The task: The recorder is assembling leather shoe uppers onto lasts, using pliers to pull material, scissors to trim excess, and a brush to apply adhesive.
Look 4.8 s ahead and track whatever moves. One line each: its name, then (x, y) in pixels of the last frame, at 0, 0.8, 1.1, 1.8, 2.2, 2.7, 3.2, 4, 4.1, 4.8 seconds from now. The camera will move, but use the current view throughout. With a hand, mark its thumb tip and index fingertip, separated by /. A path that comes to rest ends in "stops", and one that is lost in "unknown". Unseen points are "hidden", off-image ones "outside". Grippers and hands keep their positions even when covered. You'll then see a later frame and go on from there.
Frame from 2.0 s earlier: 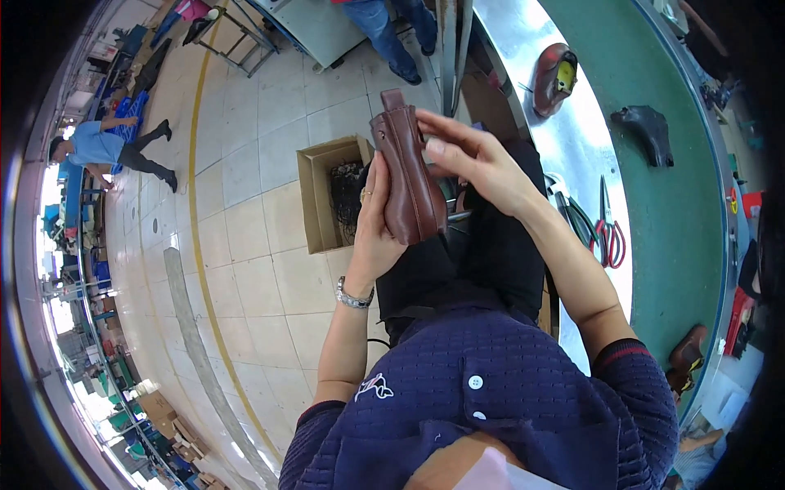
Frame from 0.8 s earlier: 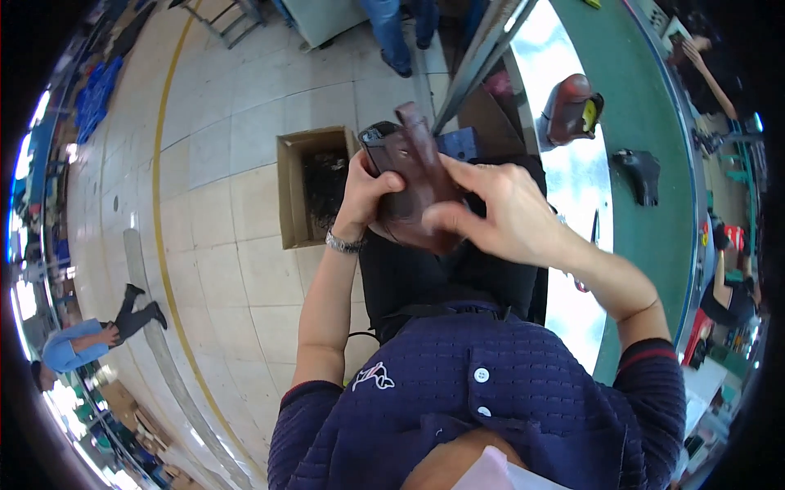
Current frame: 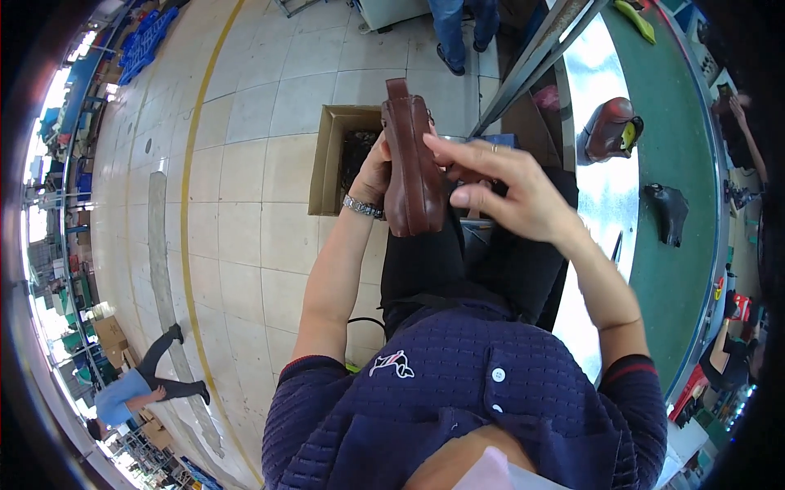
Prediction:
brown leather boot on a last: (411, 163) (419, 142) (427, 154) (423, 149) (454, 224) (468, 225) (477, 215) stops
green-handled lasting pliers: (589, 258) (589, 258) (589, 258) (581, 246) (582, 244) (550, 225) (508, 189) (521, 143) (522, 125) (580, 216)
left hand: (377, 148)/(429, 127) (386, 124)/(441, 117) (389, 132)/(444, 126) (395, 126)/(449, 136) (443, 191)/(468, 204) (452, 188)/(471, 194) (473, 164)/(483, 151) (476, 160)/(479, 148) (479, 160)/(483, 148) (478, 203)/(451, 165)
right hand: (456, 204)/(431, 143) (473, 106)/(440, 91) (534, 196)/(529, 178) (580, 259)/(594, 244) (579, 262)/(592, 247) (548, 252)/(538, 212) (508, 212)/(506, 182) (529, 189)/(527, 123) (520, 171)/(533, 113) (568, 232)/(588, 204)

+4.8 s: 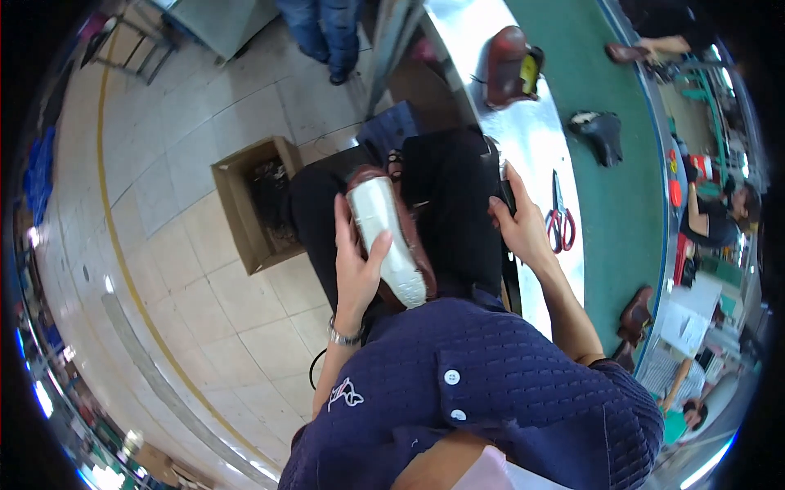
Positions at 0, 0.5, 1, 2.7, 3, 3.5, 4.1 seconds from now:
brown leather boot on a last: (390, 236) (371, 238) (355, 237) (388, 234) (386, 237) (408, 226) (396, 237)
green-handled lasting pliers: (503, 181) (525, 175) (525, 175) (525, 175) (525, 175) (527, 192) (355, 207)
black leather boot on a last: (600, 134) (605, 136) (616, 149) (553, 97) stops
left hand: (387, 230)/(344, 196) (364, 254)/(352, 238) (354, 256)/(334, 237) (365, 252)/(360, 262) (360, 254)/(363, 247) (370, 225)/(374, 192) (378, 220)/(363, 193)
right hand: (495, 203)/(507, 164) (572, 116)/(605, 136) (614, 185)/(615, 169) (551, 235)/(564, 225) (541, 207)/(558, 196) (528, 192)/(518, 190) (396, 215)/(334, 193)

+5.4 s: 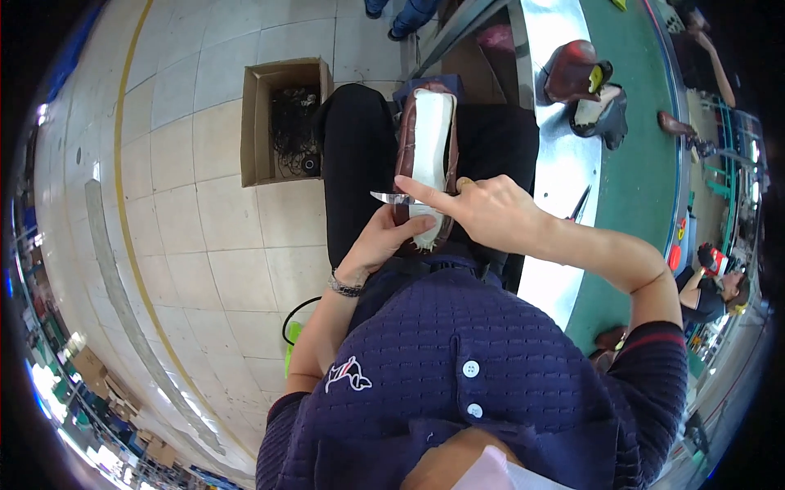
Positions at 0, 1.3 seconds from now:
brown leather boot on a last: (427, 162) (491, 108)
green-handled lasting pliers: (417, 200) (535, 169)
left hand: (429, 221)/(430, 207) (504, 92)/(493, 81)
right hand: (459, 213)/(402, 181) (540, 182)/(545, 150)

